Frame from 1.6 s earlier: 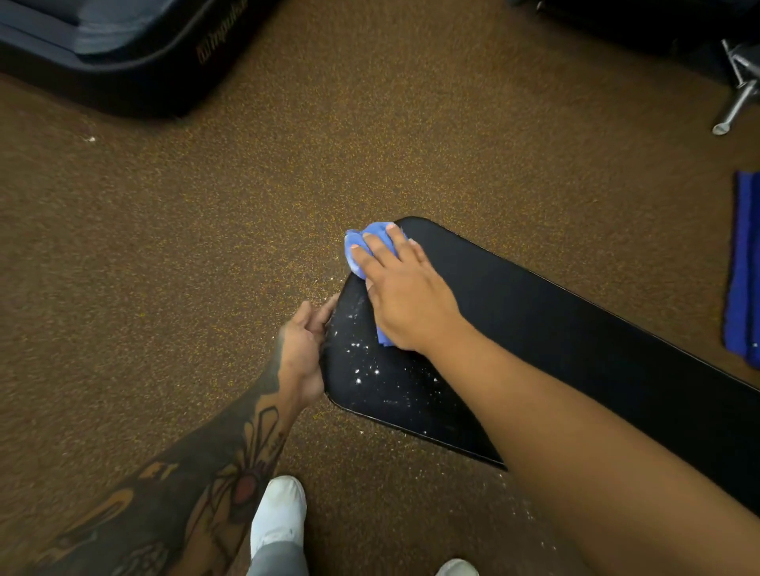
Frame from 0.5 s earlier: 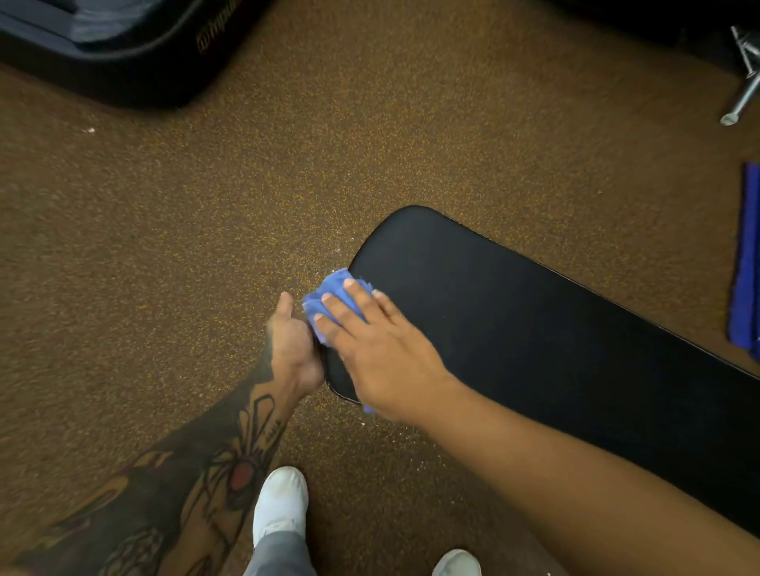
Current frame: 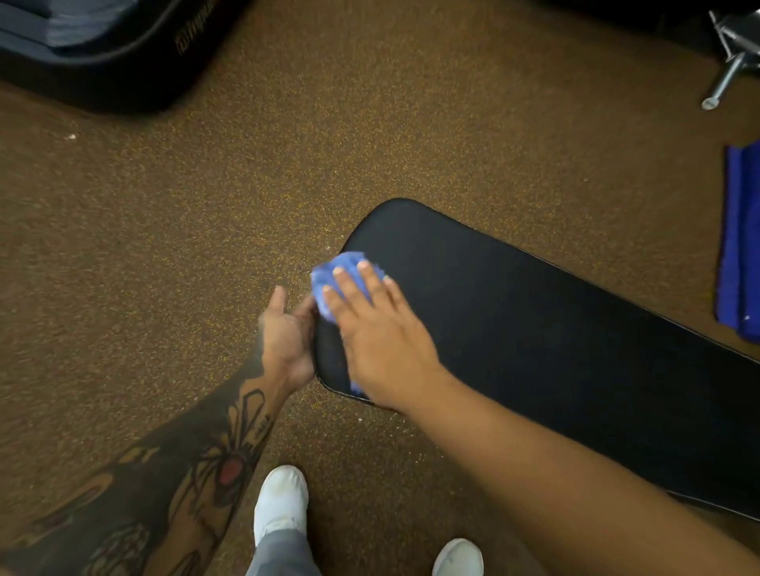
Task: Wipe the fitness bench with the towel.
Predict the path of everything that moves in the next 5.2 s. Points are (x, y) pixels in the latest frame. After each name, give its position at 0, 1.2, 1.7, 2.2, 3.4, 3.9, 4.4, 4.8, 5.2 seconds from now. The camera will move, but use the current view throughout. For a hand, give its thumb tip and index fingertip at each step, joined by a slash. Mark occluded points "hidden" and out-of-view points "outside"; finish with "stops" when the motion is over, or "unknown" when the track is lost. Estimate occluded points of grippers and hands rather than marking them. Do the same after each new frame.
blue towel: (353, 311) (349, 348) (394, 310) (406, 330) (385, 344) (381, 297) (428, 312) (483, 288) (454, 269)
left hand: (282, 288)/(339, 288) (299, 285)/(338, 292) (307, 285)/(345, 285) (319, 288)/(357, 294) (323, 290)/(359, 303) (321, 292)/(361, 295) (322, 288)/(357, 296) stops
right hand: (349, 340)/(333, 282) (328, 385)/(328, 317) (351, 326)/(377, 273) (383, 337)/(400, 292) (354, 375)/(370, 313) (362, 309)/(375, 256) (420, 322)/(432, 273) (476, 285)/(497, 248) (442, 265)/(457, 225)

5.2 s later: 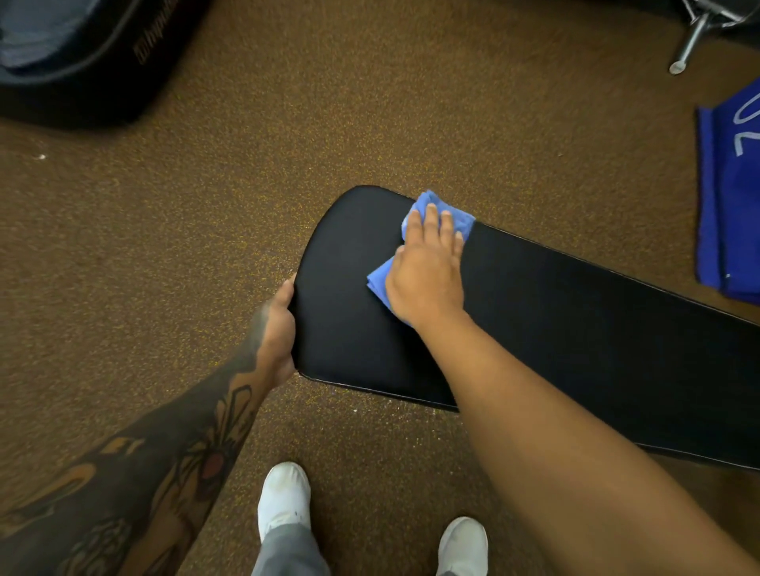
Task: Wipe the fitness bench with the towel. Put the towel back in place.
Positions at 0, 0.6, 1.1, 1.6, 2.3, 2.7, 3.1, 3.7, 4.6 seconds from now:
blue towel: (422, 249) (348, 289) (300, 319) (310, 336) (415, 334) (379, 328) (370, 347) (380, 329) outside
left hand: (293, 283)/(328, 287) (276, 287)/(317, 282) (254, 306)/(308, 301) (232, 305)/(300, 303) (253, 289)/(307, 293) (255, 291)/(311, 294) (326, 334)/(295, 332) (380, 337)/(343, 344) outside
right hand: (409, 246)/(420, 206) (349, 297)/(333, 255) (302, 348)/(281, 307) (313, 362)/(291, 318) (414, 335)/(418, 299) (373, 324)/(367, 291) (349, 293)/(362, 259) (360, 278)/(376, 266) outside

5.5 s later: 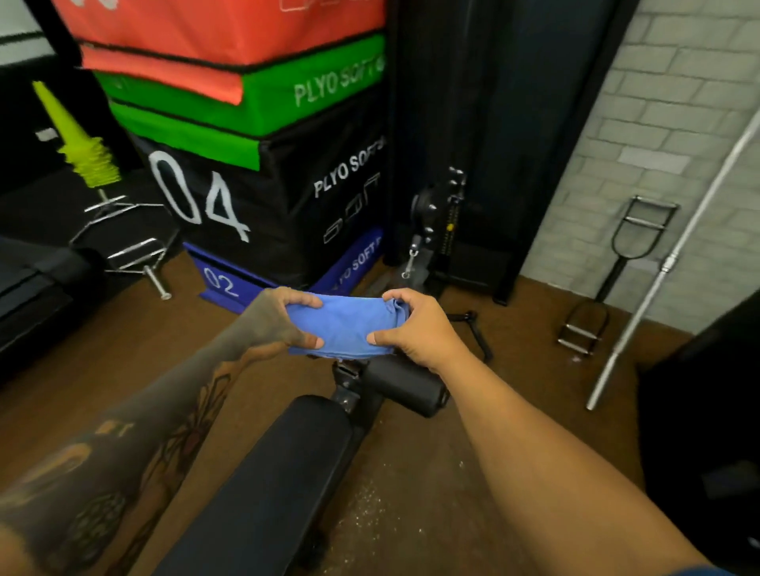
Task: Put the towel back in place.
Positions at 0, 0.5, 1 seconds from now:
blue towel: (346, 327) (408, 350) (409, 369)
left hand: (319, 347)/(319, 306) (386, 356)/(395, 331) (392, 377)/(398, 353)
right hand: (369, 339)/(382, 303) (421, 363)/(440, 344) (420, 379)/(439, 364)

